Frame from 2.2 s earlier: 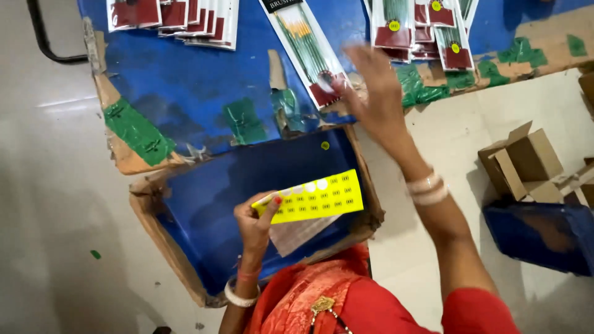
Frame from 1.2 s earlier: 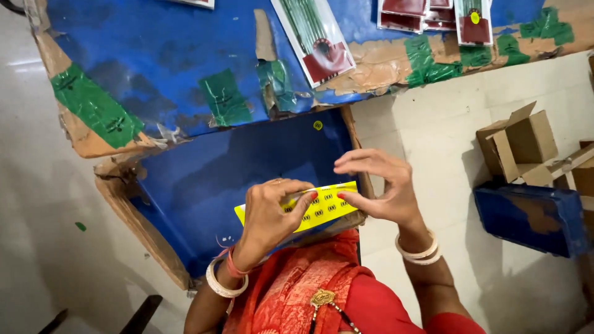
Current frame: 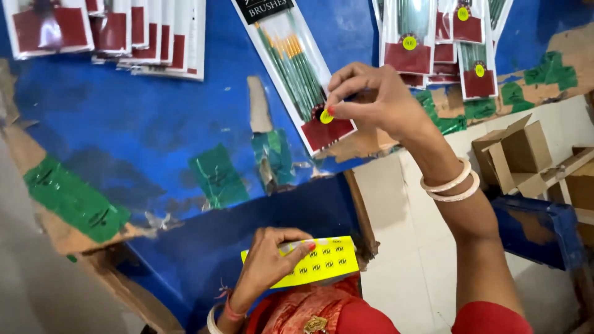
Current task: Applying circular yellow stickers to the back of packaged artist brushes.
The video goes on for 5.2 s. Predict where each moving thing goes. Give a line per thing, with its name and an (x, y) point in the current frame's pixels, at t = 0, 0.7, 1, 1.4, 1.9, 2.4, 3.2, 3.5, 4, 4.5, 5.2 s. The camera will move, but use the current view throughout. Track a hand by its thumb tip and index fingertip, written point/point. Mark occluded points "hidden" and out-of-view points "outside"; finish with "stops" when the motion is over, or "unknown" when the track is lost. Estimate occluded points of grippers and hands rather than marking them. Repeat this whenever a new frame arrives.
yellow sticker sheet: (311, 261) (309, 255) (309, 256) (310, 255) (307, 257) (289, 270) (296, 281) (299, 280) (290, 276) (291, 283) (304, 288)
packet of green brushes: (292, 67) (292, 67) (292, 67) (292, 67) (292, 67) (286, 52) (456, 39) stops
packet of green brushes: (48, 22) (48, 22) (48, 22) (48, 22) (48, 22) (48, 22) (48, 22) outside (83, 93) (185, 133) (315, 89)
packet of green brushes: hidden hidden hidden hidden hidden outside outside outside (24, 42) (136, 95) (136, 95)
round yellow sticker: (327, 115) (323, 122) (321, 121) (323, 118) (321, 113) (318, 107) (445, 56) stops
left hand: (310, 246)/(308, 241) (310, 240)/(308, 237) (309, 240)/(308, 238) (310, 241)/(308, 237) (308, 240)/(307, 237) (287, 254)/(286, 245) (292, 264)/(291, 256) (294, 266)/(290, 255) (286, 262)/(285, 254) (288, 268)/(286, 258) (303, 264)/(299, 252)
right hand: (334, 115)/(330, 108) (329, 116)/(326, 110) (325, 115)/(324, 107) (324, 112)/(338, 67) (329, 152)/(316, 114) (302, 112)/(344, 43) (361, 26)/outside (33, 64)/outside (177, 202)/(133, 166) (243, 160)/(251, 107) (337, 266)/(331, 236)

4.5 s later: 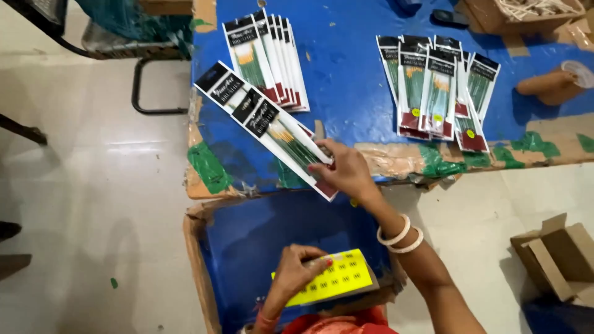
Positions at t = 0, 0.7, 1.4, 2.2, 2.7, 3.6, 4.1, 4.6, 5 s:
yellow sticker sheet: (329, 277) (341, 261) (334, 261) (334, 261) (335, 259) (334, 262) (333, 272) stops
packet of green brushes: (285, 145) (356, 130) (356, 130) (356, 130) (356, 130) (356, 130) (356, 130) (366, 124) (410, 110)
round yellow sticker: hidden hidden hidden (372, 161) (371, 162) (371, 162) (371, 158) (371, 155) (426, 137)
left hand: (328, 261)/(326, 258) (341, 247)/(339, 241) (338, 244)/(336, 242) (337, 248)/(335, 247) (336, 246)/(335, 247) (335, 249)/(333, 248) (335, 257)/(332, 255) (328, 259)/(329, 257) (324, 259)/(325, 257)
right hand: (311, 168)/(319, 140) (367, 244)/(363, 219) (363, 241)/(364, 236) (375, 162)/(370, 159) (375, 163)/(372, 161) (384, 159)/(387, 140) (361, 191)/(365, 158) (366, 163)/(389, 131) (436, 136)/(451, 110)

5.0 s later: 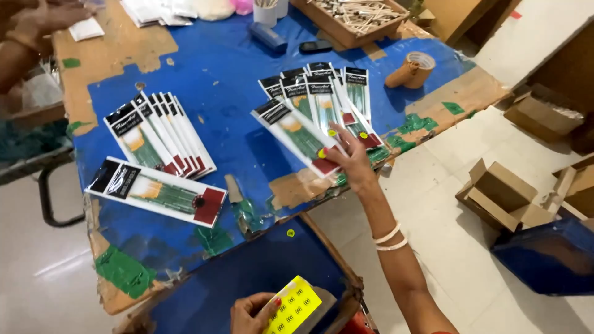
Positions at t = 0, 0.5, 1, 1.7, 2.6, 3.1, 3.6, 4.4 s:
yellow sticker sheet: (292, 306) (295, 301) (290, 322) (269, 314) (290, 270) (287, 278) (289, 278) (298, 288)
packet of green brushes: (297, 137) (331, 105) (331, 105) (331, 105) (331, 105) (331, 105) hidden hidden
packet of green brushes: (156, 192) (156, 192) (156, 192) (152, 190) (267, 178) stops
round yellow sticker: (322, 153) (340, 116) (340, 116) (340, 116) (340, 116) hidden hidden hidden
left hand: (277, 301)/(279, 298) (275, 297)/(277, 296) (276, 306)/(278, 305) (262, 297)/(262, 294) (241, 284)/(222, 261) (246, 293)/(243, 290) (249, 295)/(238, 284) (259, 306)/(256, 290)
right hand: (325, 153)/(330, 126) (365, 289)/(343, 266) outside (195, 197)/(204, 186) (314, 247)/(312, 230) (313, 254)/(319, 232) (325, 255)/(338, 241) (337, 271)/(336, 256)

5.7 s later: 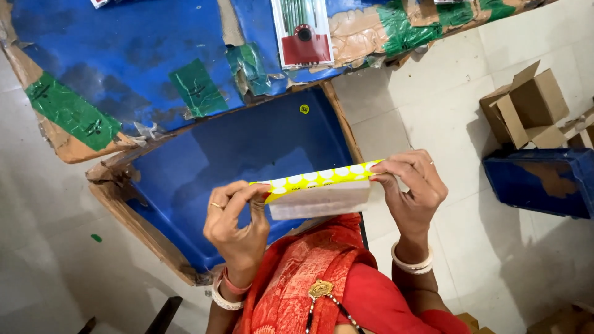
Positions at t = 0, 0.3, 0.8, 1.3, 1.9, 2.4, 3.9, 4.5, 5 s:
yellow sticker sheet: (317, 188) (318, 190) (316, 196) (313, 193) (317, 198) (320, 204) (327, 197) (320, 207) (324, 206)
left hand: (263, 188)/(262, 185) (262, 188)/(262, 185) (253, 187)/(254, 187) (254, 187)/(249, 183) (298, 204)/(286, 172) (299, 196)/(295, 191) (277, 200)/(275, 192) (294, 200)/(293, 193) (298, 194)/(297, 187)
right hand: (368, 170)/(379, 165) (373, 164)/(378, 163) (361, 188)/(370, 165) (368, 175)/(371, 168) (365, 184)/(368, 176) (360, 185)/(364, 178) (386, 168)/(393, 162) (324, 188)/(321, 177) (299, 186)/(292, 179)

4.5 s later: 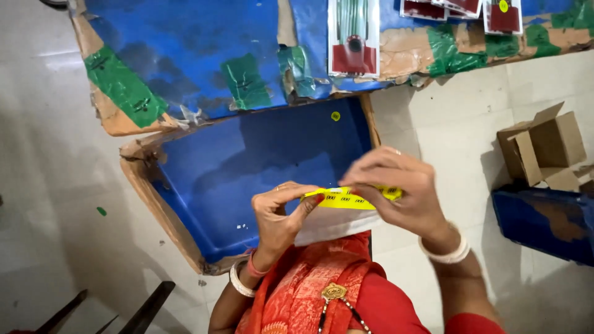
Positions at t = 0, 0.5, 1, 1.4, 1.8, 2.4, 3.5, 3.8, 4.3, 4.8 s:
yellow sticker sheet: (345, 205) (348, 205) (334, 202) (349, 197) (350, 193) (350, 195) (345, 192) stops
left hand: (318, 195)/(319, 188) (322, 190)/(321, 183) (321, 181)/(322, 176) (322, 179)/(323, 174) (324, 177)/(325, 173) (325, 180)/(326, 175) (306, 167)/(306, 167) stops
right hand: (354, 186)/(354, 175) (329, 181)/(322, 174) (327, 180)/(328, 172) (329, 173)/(332, 166) (329, 171)/(329, 162) (333, 168)/(329, 164) (361, 45)/(358, 42) (358, 46)/(354, 43) stops

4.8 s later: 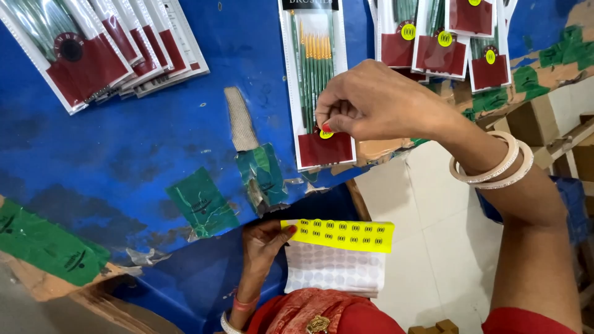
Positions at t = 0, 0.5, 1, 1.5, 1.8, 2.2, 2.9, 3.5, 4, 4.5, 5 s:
yellow sticker sheet: (337, 250) (336, 250) (338, 251) (337, 250) (337, 251) (339, 252) (340, 236) (338, 238) (333, 242) (330, 258) (331, 267)
packet of green brushes: (317, 74) (317, 74) (317, 74) (317, 74) (317, 74) (317, 74) (310, 38) outside stops
packet of green brushes: (60, 43) (60, 43) (60, 43) (60, 43) (60, 43) (60, 43) (60, 43) (60, 43) outside (309, 161) (309, 161)
round yellow sticker: (327, 133) (325, 133) (325, 133) (325, 132) (325, 130) (329, 130) (337, 95) (441, 15) stops
left hand: (293, 229)/(293, 224) (292, 228)/(292, 224) (293, 229)/(293, 224) (292, 229)/(292, 224) (293, 230)/(293, 225) (293, 231)/(294, 226) (294, 212)/(287, 217) (291, 217)/(295, 211) (298, 208)/(298, 207) (282, 245)/(282, 234) (292, 240)/(292, 230)
right hand: (330, 123)/(327, 118) (328, 124)/(328, 119) (332, 121)/(327, 117) (330, 127)/(330, 119) (330, 119)/(340, 89) (331, 180)/(330, 135) (336, 123)/(377, 36) (185, 78)/(164, 11) (109, 42)/outside (351, 157)/(374, 119) (313, 250)/(310, 242)

